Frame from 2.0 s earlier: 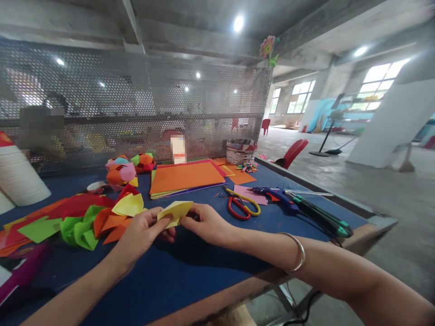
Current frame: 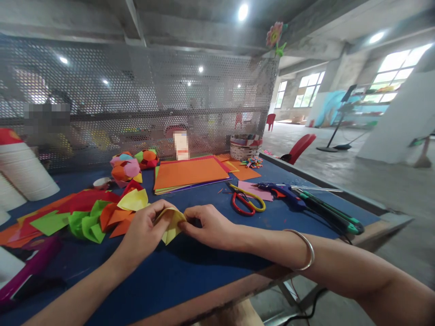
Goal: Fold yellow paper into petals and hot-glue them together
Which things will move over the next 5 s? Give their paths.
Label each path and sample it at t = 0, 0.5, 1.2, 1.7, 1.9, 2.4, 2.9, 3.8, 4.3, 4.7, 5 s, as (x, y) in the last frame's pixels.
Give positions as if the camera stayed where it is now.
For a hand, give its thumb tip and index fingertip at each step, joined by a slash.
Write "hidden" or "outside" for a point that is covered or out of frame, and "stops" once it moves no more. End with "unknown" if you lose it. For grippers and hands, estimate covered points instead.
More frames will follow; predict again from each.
yellow folded paper petal: (172, 224) (174, 215) (173, 214) (172, 219) (171, 218) (170, 219) (175, 218) (175, 220) (178, 213) (179, 210) (181, 210)
left hand: (176, 210)/(177, 217) (183, 222)/(175, 221) (185, 230)/(181, 216) (178, 215)/(175, 213) (176, 217)/(174, 212) (176, 221)/(177, 217) (182, 226)/(180, 221) (176, 227)/(181, 224) (177, 220)/(173, 230) (175, 219)/(167, 230) (176, 218)/(172, 228)
right hand: (181, 225)/(191, 232) (184, 214)/(190, 222) (184, 215)/(192, 222) (183, 217)/(183, 215) (192, 218)/(177, 209) (180, 226)/(177, 228) (182, 219)/(178, 209) (182, 224)/(186, 227) (180, 216)/(186, 219) (183, 213)/(188, 216) (184, 212)/(190, 216)

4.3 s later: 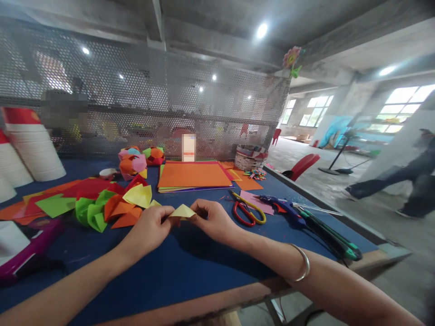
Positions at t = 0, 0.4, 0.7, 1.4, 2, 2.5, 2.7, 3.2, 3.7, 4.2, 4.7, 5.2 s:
yellow folded paper petal: (182, 213) (183, 211) (185, 211) (188, 205) (186, 208) (186, 214) (182, 217) (184, 213) (184, 209) (185, 207) (183, 206) (186, 204)
left hand: (181, 220)/(176, 229) (179, 218)/(170, 228) (180, 217)/(175, 227) (183, 211)/(179, 222) (187, 216)/(177, 226) (182, 215)/(178, 226) (181, 217)/(180, 227) (183, 213)/(179, 227) (180, 212)/(175, 225) (183, 209)/(169, 226) (182, 205)/(171, 225) (178, 202)/(171, 220)

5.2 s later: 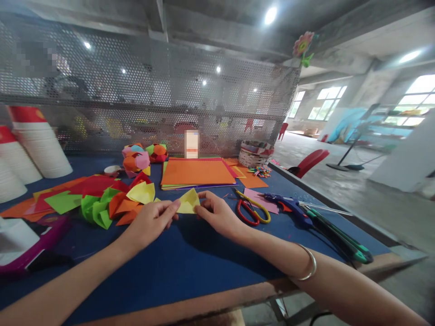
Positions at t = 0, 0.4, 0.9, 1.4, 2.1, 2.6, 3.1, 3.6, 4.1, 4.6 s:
yellow folded paper petal: (188, 202) (187, 201) (184, 213) (185, 215) (182, 218) (185, 221) stops
yellow folded paper petal: (157, 200) (156, 213) (174, 217) (177, 221) (174, 224) (178, 227) (176, 226) (177, 225) (178, 227) (180, 230)
left hand: (180, 201)/(173, 218) (163, 202)/(158, 197) (179, 209)/(175, 210) (187, 214)/(185, 206) (186, 215)/(184, 213) (188, 215)/(188, 213) (187, 209)/(187, 217) (189, 210)/(188, 217) (188, 216)/(191, 217) (190, 216)/(191, 224)
right hand: (196, 208)/(192, 201) (195, 207)/(193, 200) (188, 216)/(187, 205) (190, 217)/(188, 206) (187, 219)/(187, 217) (190, 221)/(191, 221) (191, 218)/(190, 218) (189, 213)/(189, 218) (191, 215)/(199, 217) (193, 216)/(199, 218)

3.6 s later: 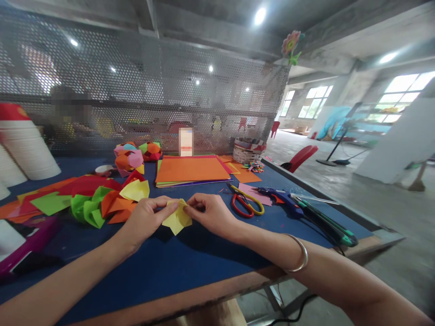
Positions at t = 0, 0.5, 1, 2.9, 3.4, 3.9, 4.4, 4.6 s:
yellow folded paper petal: (181, 216) (181, 216) (182, 219) (185, 219) (184, 225) stops
right hand: (185, 208)/(185, 213) (187, 210)/(195, 212) (189, 211)/(195, 213) (187, 206)/(183, 208) (189, 215)/(184, 223) (182, 210)/(184, 214) stops

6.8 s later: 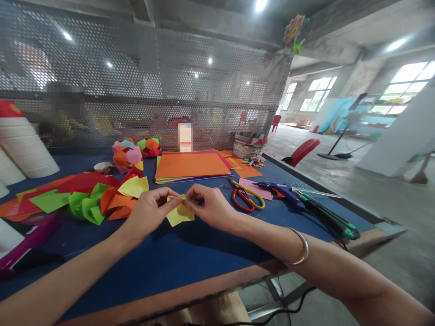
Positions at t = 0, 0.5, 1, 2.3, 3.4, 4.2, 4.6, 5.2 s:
yellow folded paper petal: (183, 212) (185, 210) (185, 216) (184, 225) (185, 233) (185, 199) (182, 210) (180, 209)
yellow folded paper petal: (176, 216) (177, 213) (178, 220) (180, 228) hidden (180, 203) (177, 213) (173, 211)
left hand: (185, 199)/(182, 202) (185, 200)/(182, 205) (183, 205)/(183, 206) (179, 209)/(181, 212) (181, 213)/(179, 222) (182, 201)/(178, 196) (184, 198)/(181, 201) (182, 199)/(181, 203)
right hand: (185, 203)/(187, 205) (189, 202)/(185, 203) (189, 206)/(184, 211) (188, 208)/(188, 210) (183, 213)/(184, 219) (194, 196)/(193, 197) (188, 201)/(185, 202) (192, 208)/(180, 208)

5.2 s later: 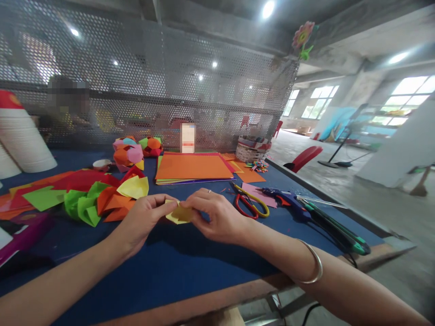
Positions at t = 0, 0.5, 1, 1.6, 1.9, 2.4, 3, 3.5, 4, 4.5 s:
yellow folded paper petal: (181, 215) (182, 215) (184, 220) (183, 225) (184, 226) (188, 235) (187, 228) (186, 210) stops
yellow folded paper petal: (175, 216) (177, 217) (179, 223) (177, 231) (178, 232) hidden hidden (181, 214) stops
left hand: (185, 204)/(182, 207) (185, 206)/(182, 207) (184, 207)/(181, 212) (182, 208)/(181, 216) (182, 209)/(180, 219) (182, 212)/(182, 226) (180, 209)/(180, 220) (191, 202)/(193, 202) (188, 207)/(186, 214) (188, 210)/(185, 215)
right hand: (194, 214)/(181, 213) (188, 206)/(184, 206) (192, 208)/(187, 213) (189, 212)/(186, 216) (191, 211)/(188, 217) (192, 216)/(193, 220) (192, 211)/(190, 217) (193, 200)/(190, 204) (190, 208)/(188, 201) (187, 204)/(190, 204)

